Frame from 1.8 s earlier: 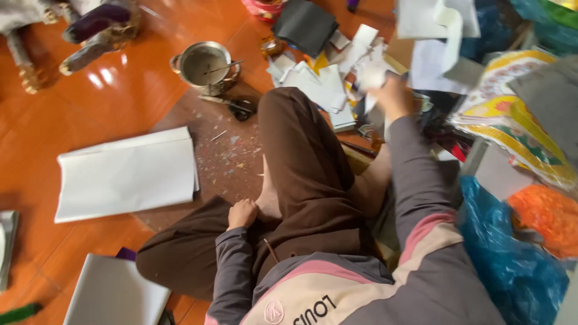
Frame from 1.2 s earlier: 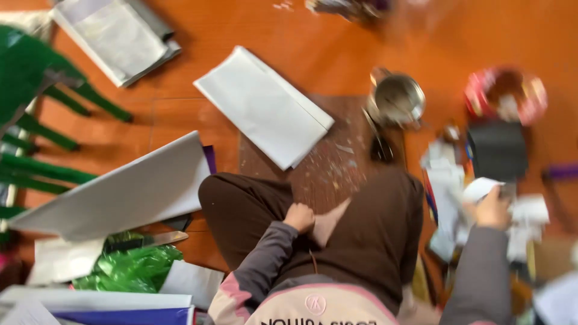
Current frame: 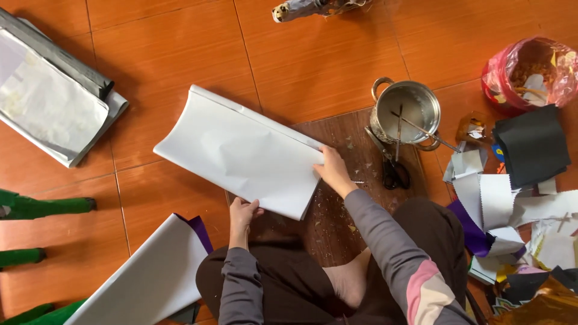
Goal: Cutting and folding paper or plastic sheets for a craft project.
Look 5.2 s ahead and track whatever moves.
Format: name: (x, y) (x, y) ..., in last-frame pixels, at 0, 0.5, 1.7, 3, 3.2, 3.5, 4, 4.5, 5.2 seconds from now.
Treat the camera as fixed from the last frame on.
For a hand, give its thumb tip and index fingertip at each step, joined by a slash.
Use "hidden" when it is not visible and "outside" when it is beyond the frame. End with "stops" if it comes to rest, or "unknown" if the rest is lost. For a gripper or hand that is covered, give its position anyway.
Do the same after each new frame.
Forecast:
folded white and purple paper sheet: (242, 152) (245, 179) (269, 171) (271, 185) (268, 188) (267, 190) (279, 212) (335, 265) (293, 207)
black-handled pinking shears: (390, 165) (390, 165) (390, 165) (406, 168) (431, 174) stops
metal glue pot with sticks: (406, 114) (406, 114) (405, 114) (451, 102) stops
left hand: (256, 198)/(252, 199) (259, 207)/(263, 208) (225, 192)/(236, 189) (252, 209)/(245, 203) (252, 213)/(244, 203) (252, 211)/(244, 198) (247, 205)/(244, 190) (282, 295)/(276, 268) (183, 173)/(189, 171)
right hand: (314, 164)/(320, 149) (278, 262)/(275, 258) (435, 138)/(424, 135) (400, 167)/(400, 157) (403, 159)/(407, 147) (332, 184)/(339, 170) (321, 206)/(316, 204) (349, 230)/(342, 226) (332, 270)/(329, 257)

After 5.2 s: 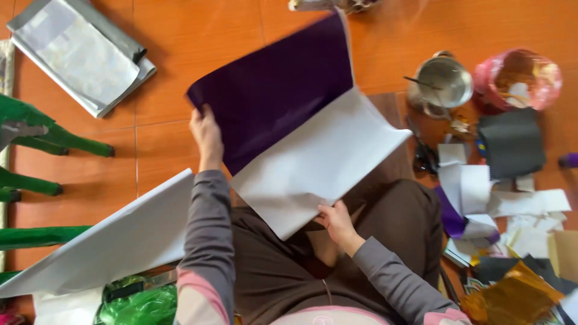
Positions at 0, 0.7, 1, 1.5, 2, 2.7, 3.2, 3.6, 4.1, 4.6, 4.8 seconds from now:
folded white and purple paper sheet: (294, 131) (302, 118) (305, 124) (306, 123) (309, 120) (305, 122) (304, 126) (297, 122) (293, 122) (295, 127) (289, 125)
left hand: (206, 104)/(211, 105) (234, 97)/(222, 81) (230, 172)/(222, 170) (234, 175)/(231, 173) (237, 176)/(232, 174) (290, 185)/(291, 168) (291, 187)/(291, 168) (247, 189)/(237, 162) (239, 193)/(233, 161) stops
right hand: (319, 205)/(317, 196) (272, 183)/(269, 186) (342, 167)/(344, 165) (368, 174)/(376, 168) (371, 175)/(377, 155) (372, 172)/(375, 155) (298, 185)/(301, 190) (367, 184)/(367, 182) (364, 183)/(366, 180) (358, 84)/(366, 79) (352, 68)/(371, 57)

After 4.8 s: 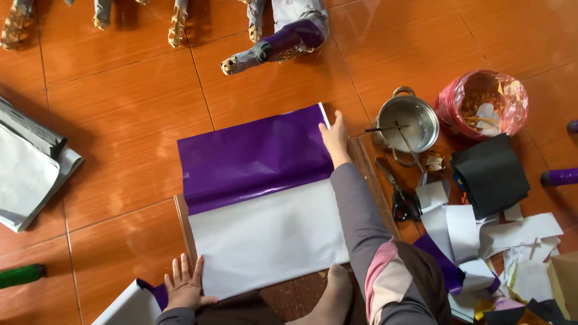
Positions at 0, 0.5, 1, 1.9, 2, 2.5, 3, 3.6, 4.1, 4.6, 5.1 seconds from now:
folded white and purple paper sheet: (262, 199) (273, 213) (280, 217) (283, 219) (284, 219) (287, 239) (280, 239) (278, 226) (278, 226) (289, 219) (302, 218)
black-handled pinking shears: (400, 194) (400, 194) (400, 194) (400, 194) (400, 194) (400, 194) (400, 194) (400, 194) (404, 192) (405, 235) outside
left hand: (218, 303)/(200, 255) (222, 298)/(204, 254) (198, 272)/(210, 272) (223, 286)/(215, 292) (222, 287)/(216, 292) (274, 241)/(271, 219) (225, 234)/(214, 217) (229, 257)/(206, 238) (223, 299)/(205, 275) (233, 286)/(205, 285) (242, 285)/(232, 287)
right hand: (320, 124)/(338, 109) (343, 190)/(342, 185) (371, 235)/(366, 235) (374, 241)/(372, 239) (374, 240)/(371, 238) (280, 237)/(275, 220) (332, 196)/(338, 177) (353, 210)/(358, 196) (413, 212)/(413, 203) (408, 258)/(421, 238) outside

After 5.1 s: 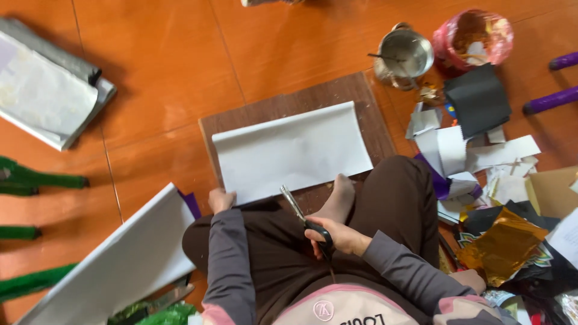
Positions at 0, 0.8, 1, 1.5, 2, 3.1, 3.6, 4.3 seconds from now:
folded white and purple paper sheet: (292, 152) (300, 146) (300, 145) (297, 146) (296, 147) (295, 147) (289, 144) (304, 144)
black-handled pinking shears: (308, 225) (261, 206) (258, 199) (254, 200) (251, 193) (251, 180) (245, 164) (265, 177)
left hand: (236, 193)/(228, 195) (248, 185)/(238, 178) (249, 185)/(237, 177) (248, 186)/(233, 175) (245, 181)/(229, 169) (245, 182)/(230, 164) (245, 183)/(231, 163) (206, 180)/(183, 167)
right hand: (305, 233)/(302, 230) (259, 207)/(259, 219) (254, 199)/(255, 212) (248, 210)/(254, 216) (244, 200)/(250, 207) (241, 181)/(247, 178) (239, 169)/(246, 151) (258, 192)/(256, 164)

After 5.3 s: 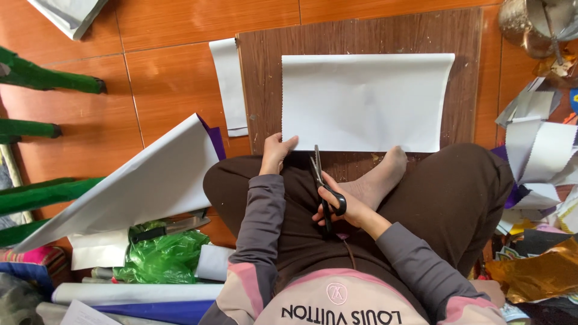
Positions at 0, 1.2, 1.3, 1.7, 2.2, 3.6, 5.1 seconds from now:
folded white and purple paper sheet: (364, 103) (359, 97) (359, 98) (358, 103) (361, 106) (372, 114) (371, 100)
black-handled pinking shears: (324, 191) (311, 157) (310, 159) (310, 142) (309, 127) (334, 167) (329, 156)
left hand: (297, 137)/(289, 134) (303, 141)/(286, 117) (301, 137)/(276, 111) (299, 138)/(279, 110) (295, 142)/(278, 111) (236, 125)/(211, 102) (322, 146)/(305, 124)
right hand: (319, 187)/(322, 172) (302, 160)/(306, 144) (299, 165)/(306, 144) (298, 148)/(306, 128) (293, 133)/(307, 110) (325, 178)/(332, 144) (318, 160)/(324, 139)

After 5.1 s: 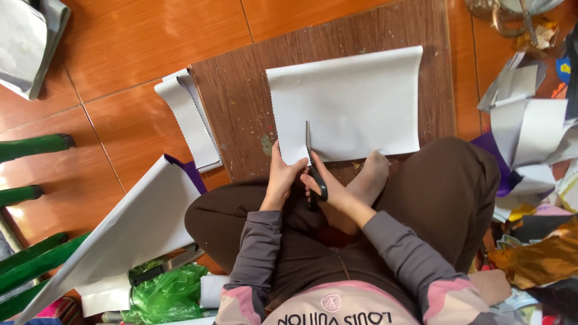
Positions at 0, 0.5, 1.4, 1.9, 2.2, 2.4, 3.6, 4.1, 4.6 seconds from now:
folded white and purple paper sheet: (346, 105) (344, 110) (356, 115) (364, 120) (364, 120) (364, 120) (326, 122) (327, 120) (328, 127)
black-handled pinking shears: (312, 168) (308, 152) (312, 119) (307, 116) (326, 146) (343, 180) (321, 209) (318, 202) (314, 180)
white paper strip with zigzag edges: hidden hidden hidden (285, 127) (193, 131) (196, 132) (191, 141) stops
left hand: (305, 159)/(284, 138) (299, 148)/(279, 121) (306, 151)/(285, 121) (303, 153)/(280, 125) (218, 151)/(184, 132) (218, 154)/(184, 137) (300, 170)/(290, 155) (302, 168)/(290, 152) (299, 164)/(274, 133)
right hand: (301, 176)/(306, 150) (296, 165)/(303, 137) (297, 129)/(301, 106) (292, 123)/(306, 97) (317, 161)/(320, 126) (336, 196)/(338, 160) (316, 218)/(315, 189) (308, 211)/(312, 180) (306, 191)/(308, 165)

